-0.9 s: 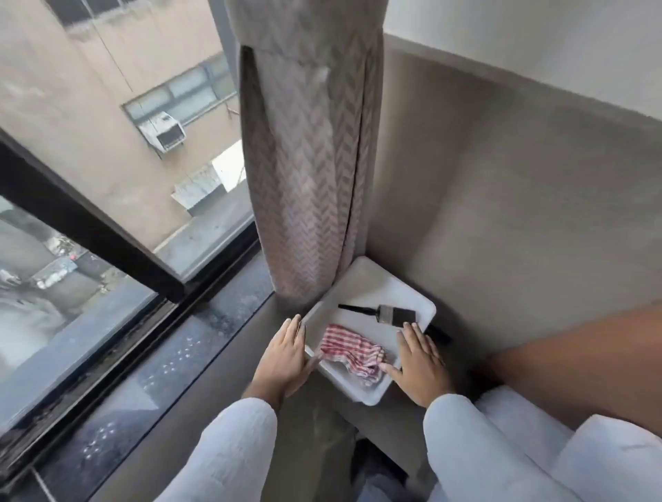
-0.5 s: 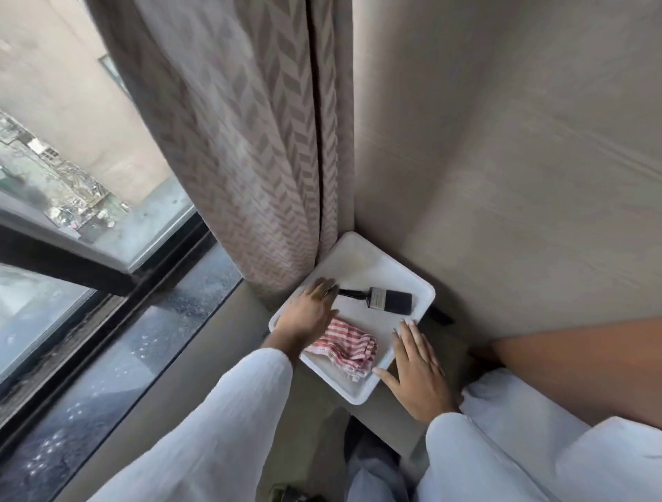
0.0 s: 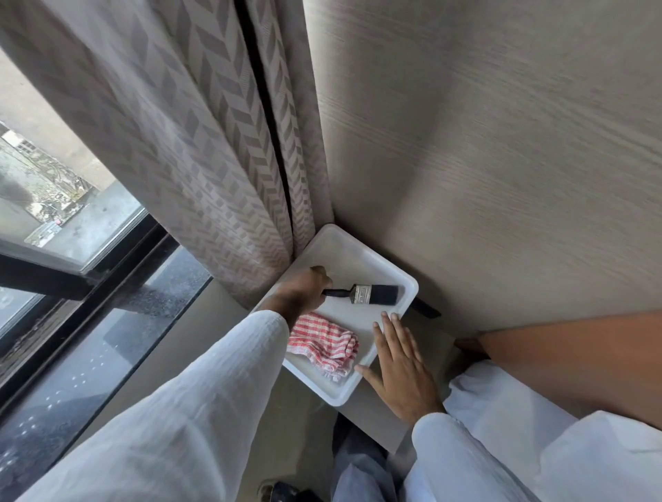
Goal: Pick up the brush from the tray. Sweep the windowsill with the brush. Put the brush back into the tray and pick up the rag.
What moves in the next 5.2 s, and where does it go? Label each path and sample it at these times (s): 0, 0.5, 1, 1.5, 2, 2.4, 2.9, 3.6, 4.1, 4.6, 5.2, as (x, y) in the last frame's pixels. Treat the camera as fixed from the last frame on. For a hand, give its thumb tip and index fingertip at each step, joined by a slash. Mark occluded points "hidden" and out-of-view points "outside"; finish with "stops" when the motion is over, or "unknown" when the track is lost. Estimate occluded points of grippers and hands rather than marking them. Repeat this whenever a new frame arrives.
black paintbrush: (357, 294) (253, 311) outside outside outside outside outside (89, 288) (173, 253) stops
left hand: (321, 291)/(326, 285) (217, 329)/(219, 326) outside outside outside outside outside (78, 307)/(75, 290) (144, 282)/(143, 268) (246, 315)/(251, 310) (308, 333)/(307, 320)
right hand: (358, 362)/(380, 324) (314, 353)/(335, 299) (159, 364)/(164, 301) (134, 376)/(153, 298) (138, 380)/(159, 300) (138, 380)/(160, 299) (138, 379)/(159, 300) (165, 371)/(162, 303) (167, 370)/(157, 303) (304, 370)/(332, 330) (327, 340)/(328, 315)

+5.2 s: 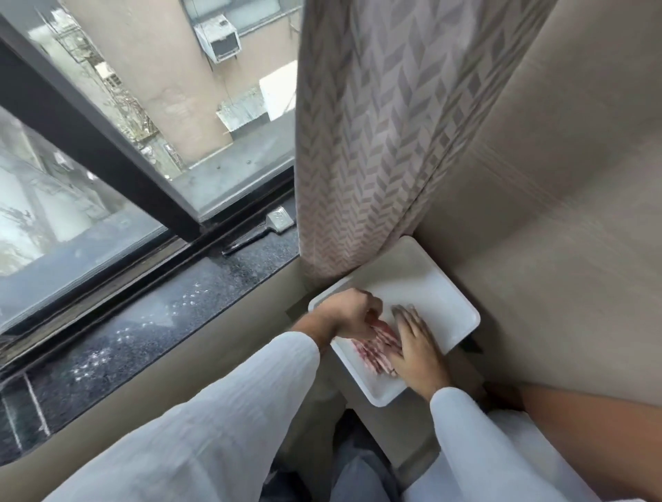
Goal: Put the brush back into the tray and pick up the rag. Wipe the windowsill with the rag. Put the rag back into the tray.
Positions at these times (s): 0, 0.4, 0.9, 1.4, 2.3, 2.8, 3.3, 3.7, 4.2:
red and white checked rag: (376, 347) (250, 267) outside (132, 244) outside (147, 285) (243, 366) (366, 313) (382, 341)
left hand: (370, 331)/(370, 319) (261, 279)/(258, 266) (7, 365)/outside (151, 267)/(156, 258) (32, 427)/(29, 426) (172, 303)/(174, 293) (227, 379)/(248, 357) (350, 321)/(356, 316) (368, 357)/(374, 344)
right hand: (382, 342)/(387, 319) (270, 280)/(268, 273) (235, 319)/(243, 269) (231, 333)/(239, 268) (249, 315)/(256, 261) (271, 311)/(270, 254) (300, 306)/(284, 264) (411, 364)/(432, 348) (411, 369)/(429, 340)

